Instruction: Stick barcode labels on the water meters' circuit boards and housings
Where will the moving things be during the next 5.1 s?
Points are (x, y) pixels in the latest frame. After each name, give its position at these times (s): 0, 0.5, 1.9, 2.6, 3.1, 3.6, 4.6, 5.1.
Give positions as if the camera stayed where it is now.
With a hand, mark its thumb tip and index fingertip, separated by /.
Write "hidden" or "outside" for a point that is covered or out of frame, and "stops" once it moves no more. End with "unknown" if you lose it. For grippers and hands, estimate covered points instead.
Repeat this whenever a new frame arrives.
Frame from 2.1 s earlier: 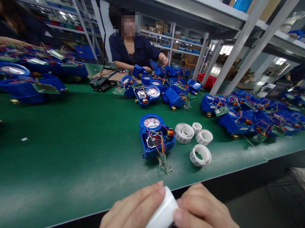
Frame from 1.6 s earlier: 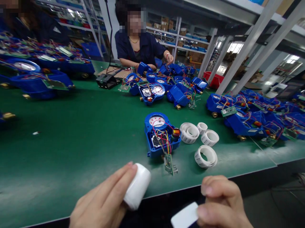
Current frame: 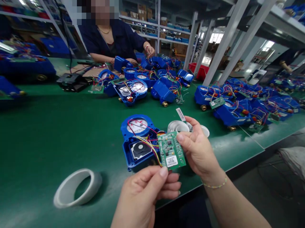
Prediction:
blue water meter: (140, 142) (140, 142) (140, 142) (142, 144) hidden hidden (126, 140) (132, 138)
white barcode label: (181, 115) (184, 170) (188, 118) (165, 123) (131, 130) (134, 113) (176, 86) (133, 137)
green circuit board: (171, 151) (178, 144) (160, 173) (149, 181) (99, 170) (47, 147) (76, 129) (88, 128)
left hand: (171, 165)/(173, 177) (177, 157)/(176, 164) (129, 181)/(119, 152) (144, 165)/(133, 138) unknown
right hand: (176, 136)/(185, 120) (188, 163)/(201, 177) (168, 156)/(187, 126) (159, 175)/(182, 140) (117, 179)/(137, 145) (121, 175)/(131, 129) (150, 124)/(179, 98) (139, 136)/(140, 140)

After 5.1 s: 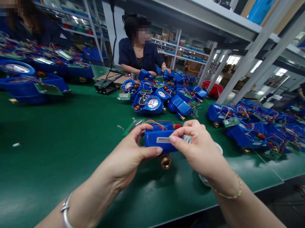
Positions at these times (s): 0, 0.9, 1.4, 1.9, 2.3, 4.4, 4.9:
blue water meter: (162, 141) (163, 141) (163, 141) (162, 139) (164, 139) (246, 149) (229, 135)
green circuit board: (132, 126) (136, 126) (136, 126) (136, 127) (137, 126) (235, 156) (216, 137)
right hand: (170, 139)/(169, 143) (171, 136)/(172, 141) (171, 136)/(171, 141) (170, 138)/(172, 138) (164, 139)/(181, 121) (281, 152)/(265, 149) (251, 138)/(245, 138)

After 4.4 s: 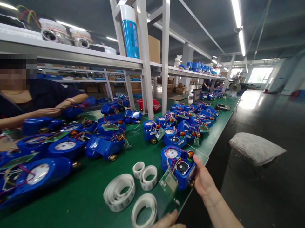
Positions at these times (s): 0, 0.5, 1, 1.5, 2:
blue water meter: (177, 166) (168, 155) (167, 156) (157, 159) (157, 159)
loosely coiled label roll: (120, 192) (120, 192) (120, 192) (117, 202) outside
medium white label roll: (148, 178) (148, 178) (148, 178) (148, 185) (144, 194)
large white label roll: (144, 211) (144, 211) (144, 211) outside outside
green circuit board: (169, 184) (156, 166) (155, 170) (144, 174) (144, 174)
right hand: (194, 154)/(189, 154) (181, 148)/(180, 149) (184, 151)/(182, 152) (151, 223)/(137, 204) (136, 218)/(129, 225)

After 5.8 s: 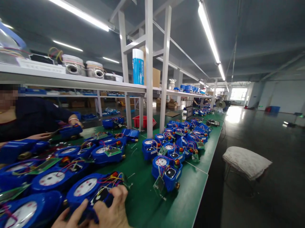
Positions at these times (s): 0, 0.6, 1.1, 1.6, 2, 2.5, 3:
blue water meter: (93, 193) (102, 221) outside outside (118, 219) stops
green circuit board: hidden hidden outside outside (154, 222) (152, 207) (152, 209)

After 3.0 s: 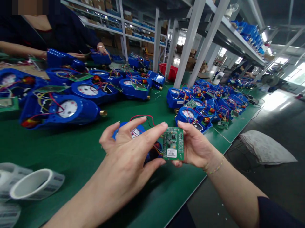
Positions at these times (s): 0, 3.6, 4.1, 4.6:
large white label roll: (9, 214) outside outside hidden
blue water meter: (136, 138) (136, 138) (98, 204) (134, 168)
green circuit board: (173, 144) (144, 223) (138, 226) (154, 195)
left hand: (156, 153)/(163, 130) outside outside unknown

